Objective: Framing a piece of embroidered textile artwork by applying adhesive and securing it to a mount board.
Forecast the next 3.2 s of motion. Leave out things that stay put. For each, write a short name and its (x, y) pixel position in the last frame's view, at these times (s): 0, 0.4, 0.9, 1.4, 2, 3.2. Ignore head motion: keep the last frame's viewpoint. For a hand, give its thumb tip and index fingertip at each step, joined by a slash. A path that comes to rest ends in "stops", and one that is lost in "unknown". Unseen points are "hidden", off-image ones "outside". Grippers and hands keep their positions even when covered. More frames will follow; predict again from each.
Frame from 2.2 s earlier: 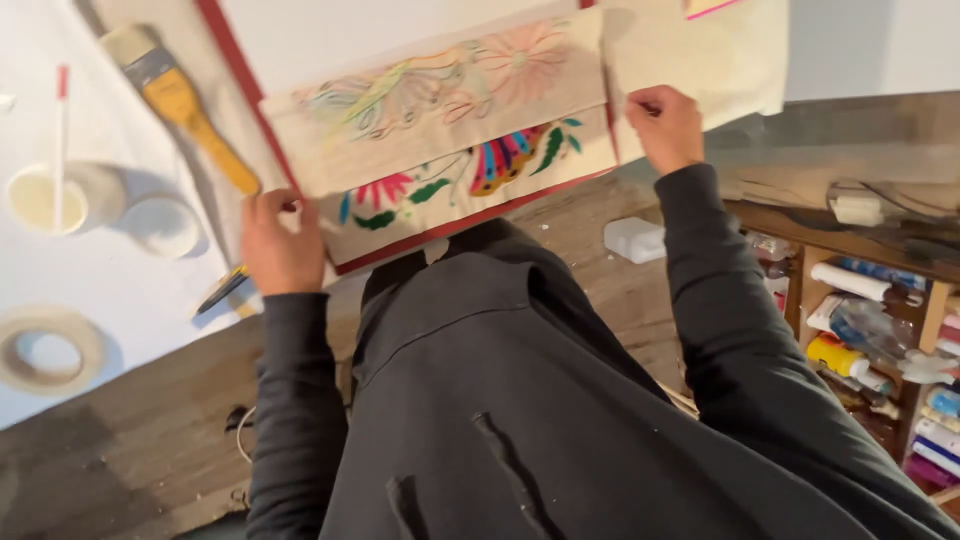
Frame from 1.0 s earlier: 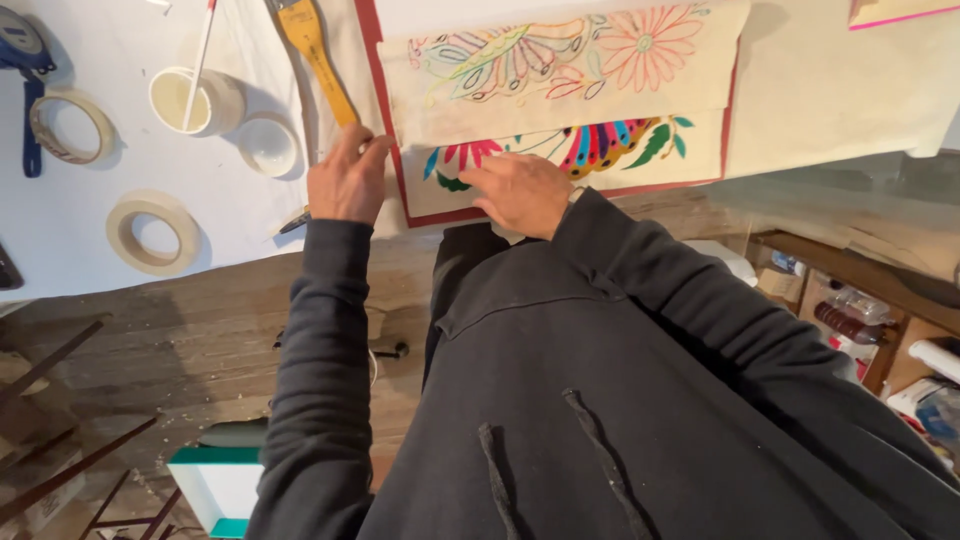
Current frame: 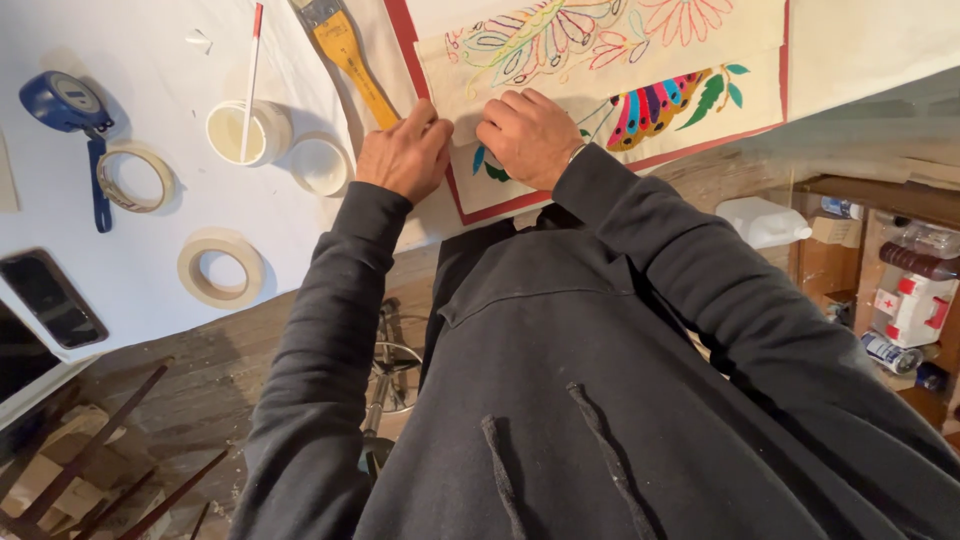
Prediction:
cream cloth embroidered with butterflies and flowers: (607, 75) (609, 75) (611, 68) (585, 77) (606, 79) (608, 76)
left hand: (441, 130)/(439, 127) (443, 122)/(441, 109) (458, 105)/(459, 91) (460, 99)/(456, 102) (451, 114)/(456, 111) (457, 120)/(458, 116)
right hand: (491, 134)/(495, 134) (500, 114)/(498, 113) (490, 106)/(494, 102) (716, 63)/(726, 48) (779, 54)/(785, 61) (809, 38)/(800, 34)

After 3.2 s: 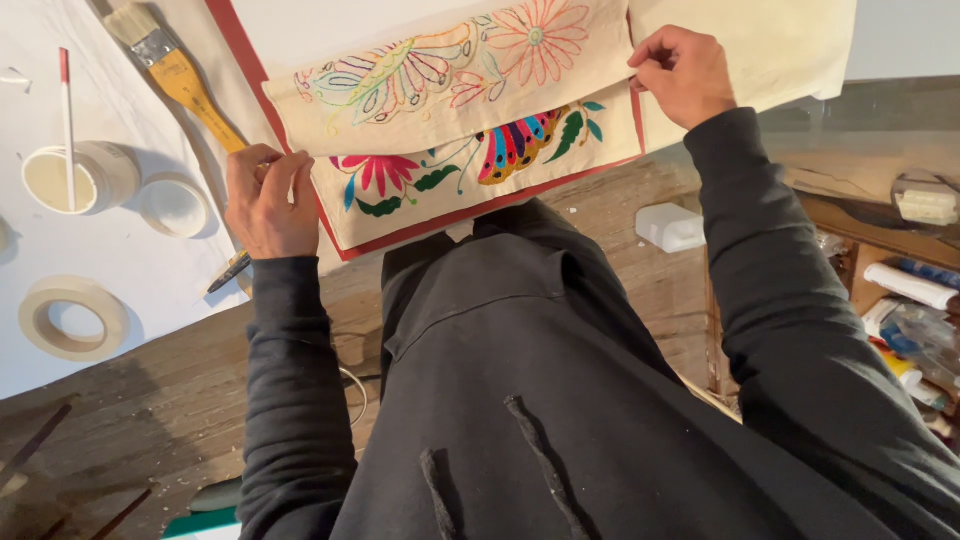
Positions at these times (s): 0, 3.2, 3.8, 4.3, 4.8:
cream cloth embroidered with butterflies and flowers: (458, 112) (463, 52) (457, 67) (476, 62) (476, 62)
left hand: (304, 163)/(301, 160) outside outside (113, 43)/(87, 26) (255, 265)/(230, 260)

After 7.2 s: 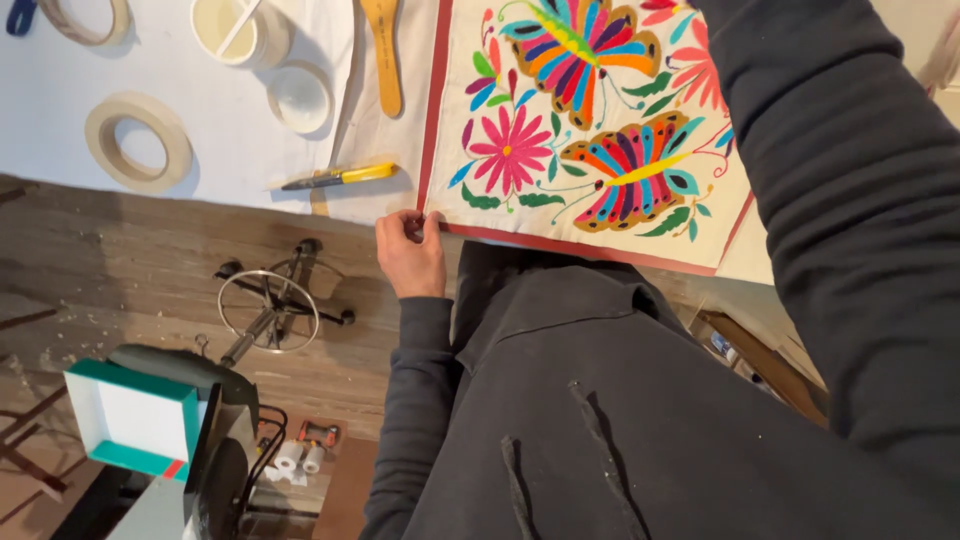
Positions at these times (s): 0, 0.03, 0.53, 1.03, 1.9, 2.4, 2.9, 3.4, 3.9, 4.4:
cream cloth embroidered with butterflies and flowers: (600, 112) (599, 114) (598, 124) (600, 122) (602, 125) (594, 121) (633, 148) stops
left hand: (438, 213)/(420, 218) (438, 214)/(419, 219) (428, 219)/(420, 223) (425, 219)/(418, 224) (423, 228)/(419, 233) (420, 226)/(417, 233) (409, 279)/(403, 297) (425, 282)/(416, 289) (403, 295)/(391, 299) (400, 293)/(388, 292)

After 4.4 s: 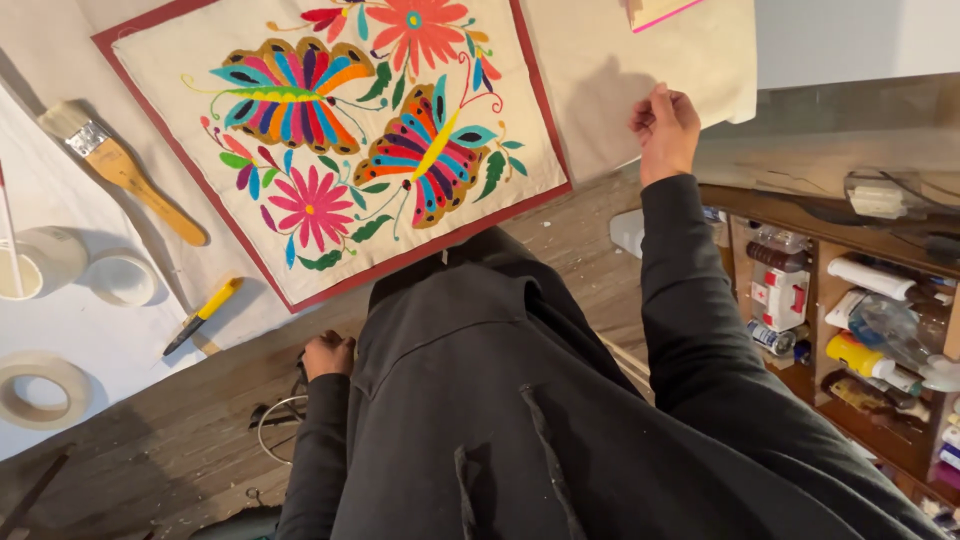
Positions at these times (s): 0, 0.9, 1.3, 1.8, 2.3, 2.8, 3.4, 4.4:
cream cloth embroidered with butterflies and flowers: (363, 132) (363, 132) (363, 132) (363, 132) (363, 132) (391, 105) (391, 97) (388, 95)
left hand: (350, 343)/(341, 349) (367, 333)/(364, 349) (391, 196)/(362, 156) (153, 255)/(85, 235) (203, 285)/(138, 264) (378, 65)/(359, 9) (385, 39)/outside (390, 25)/outside
right hand: (666, 87)/(657, 99) (635, 60)/(631, 63) (424, 126)/(413, 86) (622, 0)/outside (644, 50)/(659, 8) (399, 46)/outside (397, 24)/outside (386, 16)/outside

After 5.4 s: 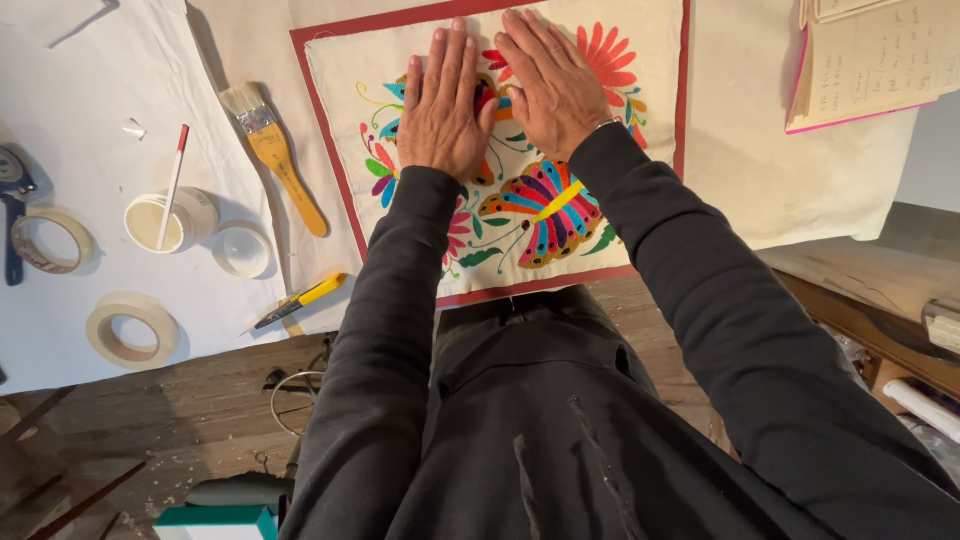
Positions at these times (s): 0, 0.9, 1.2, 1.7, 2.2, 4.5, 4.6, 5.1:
left hand: (497, 97)/(471, 36) (404, 104)/(349, 57) (404, 103)/(350, 56) (397, 86)/(334, 43) (461, 94)/(411, 43) (455, 98)/(410, 46) (454, 95)/(409, 46) (409, 94)/(349, 57)
right hand: (510, 87)/(500, 33) (509, 87)/(499, 34) (510, 88)/(499, 35) (513, 84)/(504, 32) (517, 82)/(516, 25) (650, 32)/(677, 20) (651, 30)/(674, 34) (647, 40)/(671, 25)

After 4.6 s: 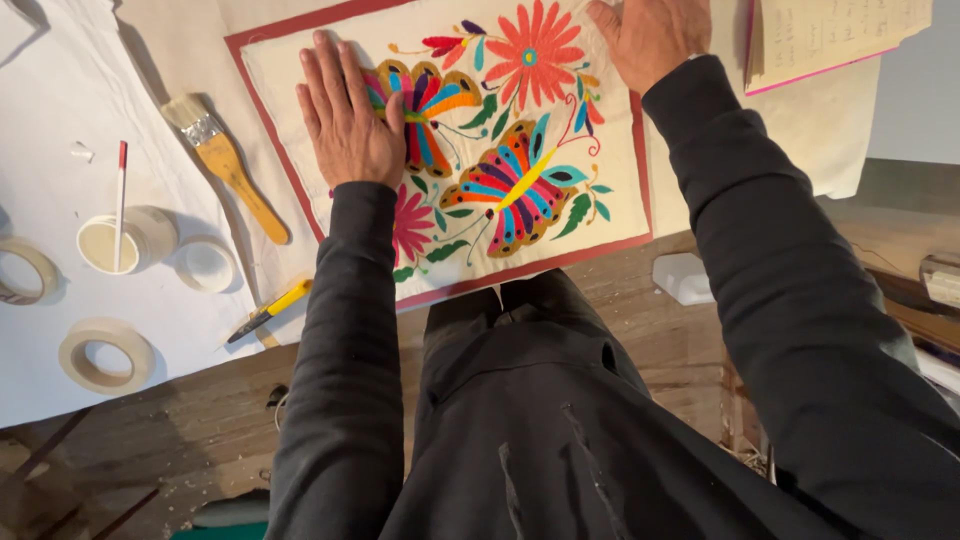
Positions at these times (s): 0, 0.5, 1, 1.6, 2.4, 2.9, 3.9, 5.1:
left hand: (400, 94)/(344, 48) (353, 98)/(286, 67) (457, 120)/(408, 69) (458, 121)/(407, 70) (459, 122)/(408, 71) (367, 118)/(295, 82) (306, 90)/(265, 57) (477, 45)/(446, 2)

